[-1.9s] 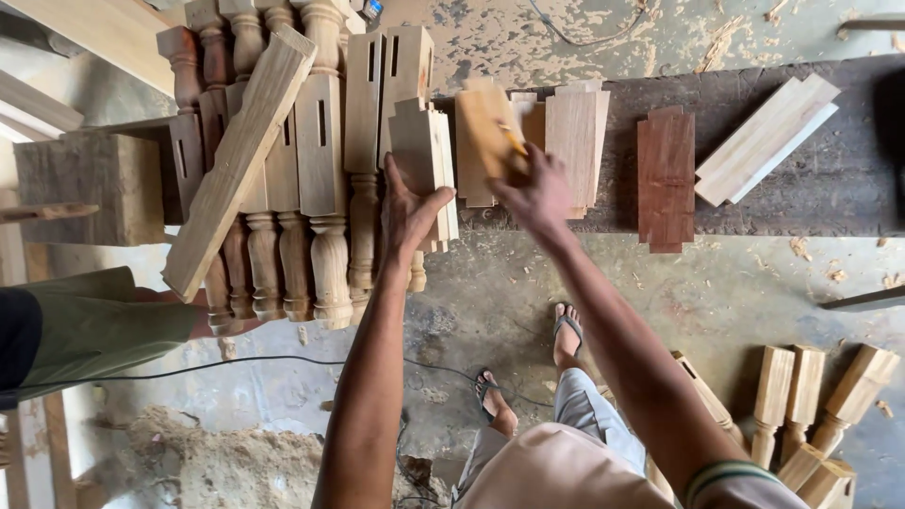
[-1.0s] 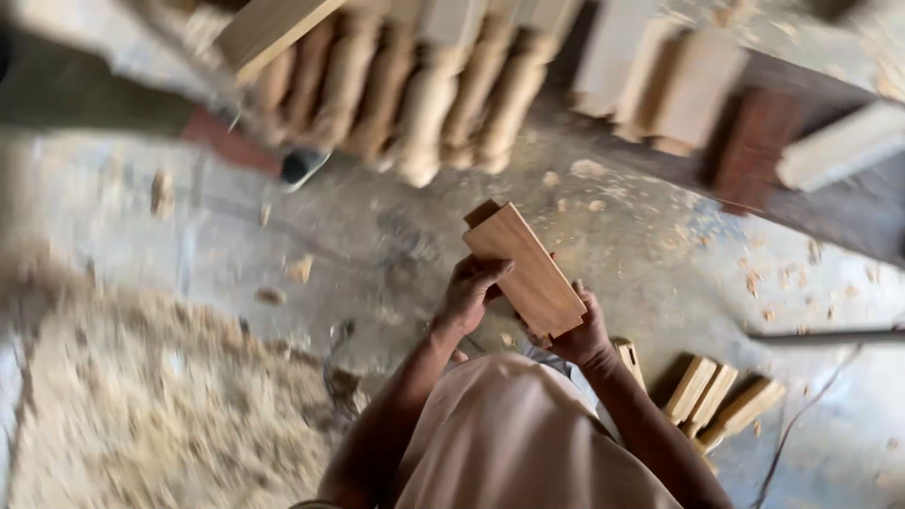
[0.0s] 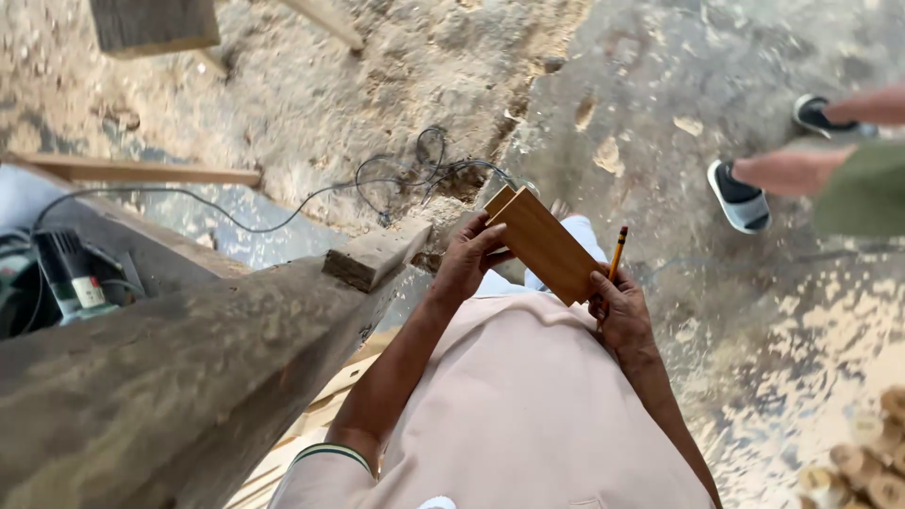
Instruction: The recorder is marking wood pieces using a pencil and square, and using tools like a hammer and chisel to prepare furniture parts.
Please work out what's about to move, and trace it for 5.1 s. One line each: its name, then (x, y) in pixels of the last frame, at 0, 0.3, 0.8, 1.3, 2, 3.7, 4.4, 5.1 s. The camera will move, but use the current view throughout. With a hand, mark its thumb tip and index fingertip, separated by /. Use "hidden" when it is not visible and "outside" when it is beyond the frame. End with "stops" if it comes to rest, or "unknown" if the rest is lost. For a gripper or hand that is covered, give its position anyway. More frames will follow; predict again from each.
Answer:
orange-brown tenoned board: (546, 246) (557, 159) outside outside outside hidden outside outside
yellow pencil: (617, 254) (632, 138) outside outside outside hidden outside outside
left hand: (499, 229)/(502, 217) (501, 129)/(510, 132) outside outside outside outside outside outside
right hand: (597, 273)/(594, 265) (615, 154)/(610, 155) outside outside outside unknown

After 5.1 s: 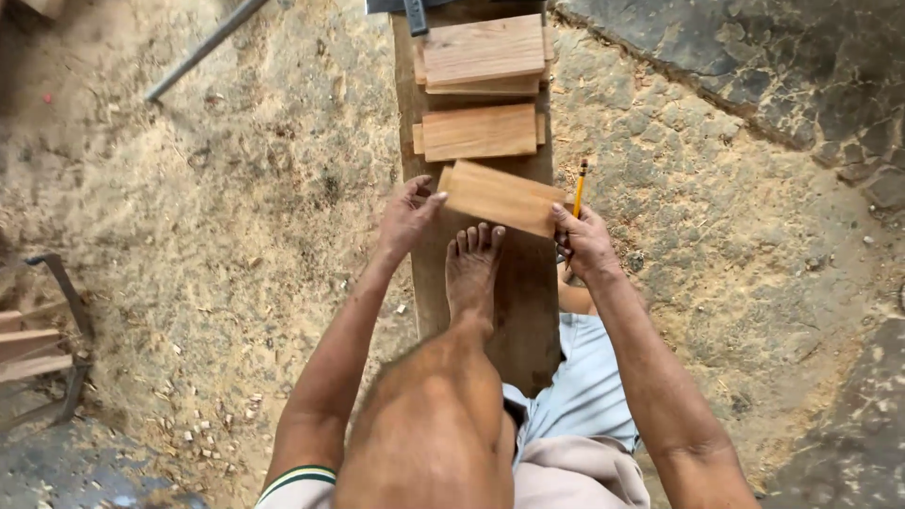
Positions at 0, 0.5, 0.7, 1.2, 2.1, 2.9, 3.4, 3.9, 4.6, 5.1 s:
orange-brown tenoned board: (502, 198) (489, 179) (488, 179) (483, 172) (478, 175) (486, 177) (500, 222) (489, 222) (488, 225) (481, 226)
yellow pencil: (578, 194) (548, 154) (546, 152) (538, 148) (539, 150) (540, 157) (539, 203) stops
light orange tenoned board: (479, 131) (479, 131) (479, 131) (479, 131) (479, 131) (481, 126) (478, 178) (469, 181) stops
left hand: (442, 200)/(430, 181) (439, 191)/(419, 169) (439, 187)/(419, 160) (438, 183)/(425, 157) (432, 184)/(421, 156) (482, 148)/(468, 102) (484, 193)/(468, 150) (427, 217)/(425, 207) (437, 221)/(429, 212) (433, 222)/(425, 213)
right hand: (561, 205)/(563, 212) (529, 180)/(549, 156) (528, 178)/(547, 157) (523, 172)/(542, 150) (522, 169)/(537, 148) (517, 175)/(536, 150) (521, 220)/(527, 200) stops

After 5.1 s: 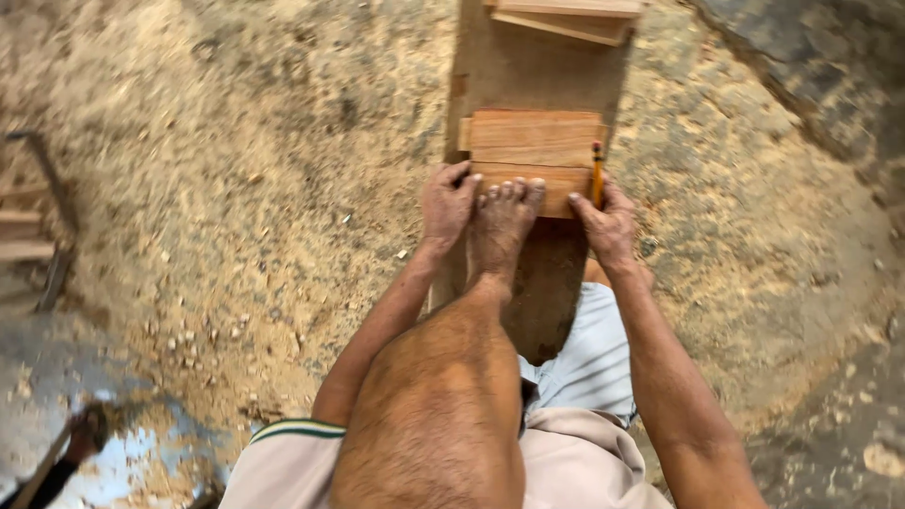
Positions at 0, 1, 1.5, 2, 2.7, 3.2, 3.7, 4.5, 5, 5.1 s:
yellow pencil: (597, 175) (597, 184) (598, 183) (597, 185) (605, 139) (625, 149) (630, 106) (618, 171) (640, 137) (636, 145)
light orange tenoned board: (533, 137) (533, 137) (533, 137) (533, 137) (534, 135) (546, 139) (550, 75) (567, 48) stops
pale pinkish tenoned board: (566, 6) (566, 6) (566, 6) (566, 6) (566, 6) (566, 6) (566, 6) (584, 46) (543, 114) (546, 123)
left hand: (479, 176)/(471, 164) (470, 179)/(463, 165) (472, 178)/(466, 164) (471, 179)/(464, 164) (473, 148)/(454, 131) (473, 138)/(469, 108) (473, 59)/(467, 67) (535, 80)/(559, 15) (513, 153)/(534, 102) (514, 154)/(534, 103)
right hand: (577, 195)/(588, 173) (571, 200)/(584, 174) (572, 200)/(585, 174) (571, 200)/(584, 176) (582, 153)/(601, 138) (598, 164)/(608, 146) (588, 126)/(608, 108) (596, 179)/(589, 179) (617, 144)/(611, 144) (613, 150)/(610, 146)

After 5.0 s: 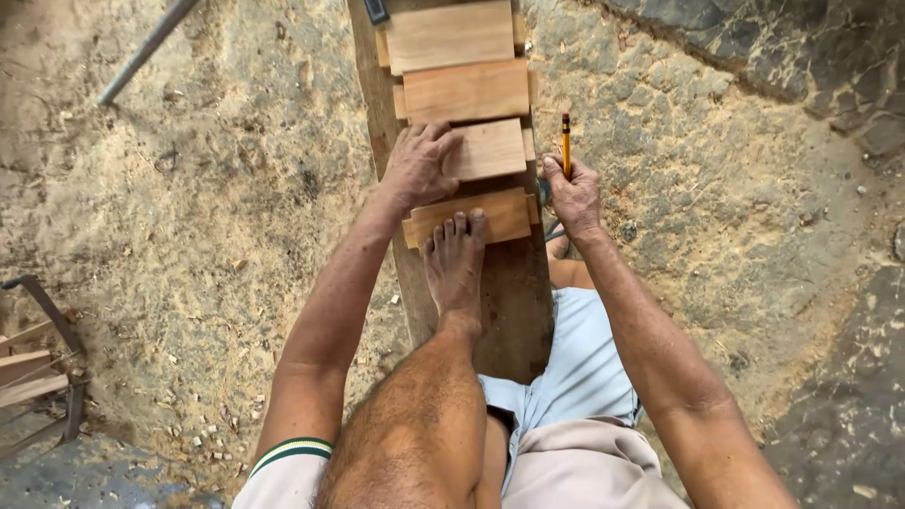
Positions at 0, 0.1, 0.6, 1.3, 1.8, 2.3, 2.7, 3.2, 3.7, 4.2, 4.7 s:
yellow pencil: (567, 147) (566, 155) (542, 159) (535, 159) (540, 161) (543, 172) (537, 174) (534, 175) (557, 192) (543, 240) (542, 234)
pale pinkish tenoned board: (470, 151) (475, 159) (470, 170) stops
left hand: (454, 193)/(460, 142) (456, 193)/(460, 143) (408, 205)/(413, 192) (406, 221)/(406, 199) (405, 223)/(403, 199) (409, 223)/(404, 202) (404, 223)/(391, 201) (409, 224)/(393, 198) (407, 215)/(397, 198) (490, 187)/(454, 140) (488, 190)/(454, 142)
right hand: (547, 159)/(543, 160) (545, 165)/(543, 162) (529, 178)/(530, 170) (527, 181)/(527, 177) (527, 184)/(528, 179) (529, 199)/(530, 183) (527, 198)/(530, 182) (527, 196)/(527, 185) (539, 213)/(545, 199) (531, 252)/(534, 242) (531, 248)/(531, 239)

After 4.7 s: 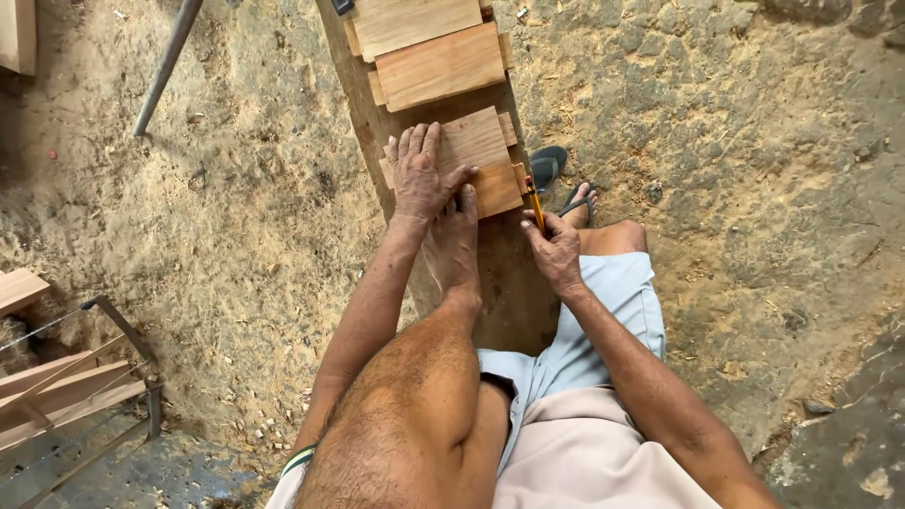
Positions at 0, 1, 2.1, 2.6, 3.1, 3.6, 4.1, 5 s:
yellow pencil: (536, 206) (539, 206) (540, 211) (576, 214) (569, 218) (571, 234) (584, 237) (580, 230)
metal try square: hidden hidden outside outside outside outside outside (507, 149)
left hand: (474, 169)/(434, 125) (472, 170)/(434, 124) (436, 103)/(404, 85) outside (361, 36)/(342, 27) (368, 52)/(364, 59) outside (511, 248)/(505, 222)
right hand: (525, 223)/(525, 213) (527, 222)/(529, 212) (529, 226)/(528, 218) (557, 223)/(554, 224) (553, 228)/(551, 224) (555, 245)/(553, 241) (568, 244)/(568, 240) (550, 221)/(547, 213)

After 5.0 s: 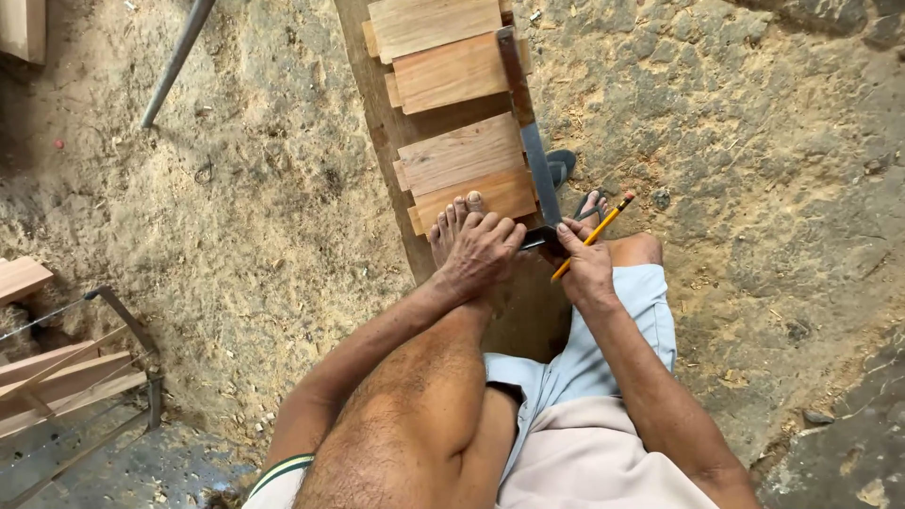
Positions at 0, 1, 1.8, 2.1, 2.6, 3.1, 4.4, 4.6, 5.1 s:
yellow pencil: (593, 236) (583, 230) (582, 233) (582, 236) (580, 240) (575, 235) (568, 210) (569, 210) (586, 226)
metal try square: (534, 158) (465, 181) (454, 185) (486, 170) (487, 174) (500, 169) (521, 146) (525, 146) (529, 146)
left hand: (524, 253)/(519, 227) (515, 229)/(515, 203) (511, 235)/(508, 204) (408, 216)/(383, 187) (411, 227)/(377, 196) (467, 221)/(444, 189) (516, 232)/(527, 201) (515, 231)/(527, 201) (503, 232)/(526, 200)
right hand: (562, 226)/(560, 218) (551, 222)/(550, 216) (553, 224)/(552, 217) (552, 227)/(554, 220) (551, 232)/(551, 225) (548, 229)/(548, 221) (534, 217)/(531, 214) (535, 217)/(531, 214) (577, 209)/(560, 220)

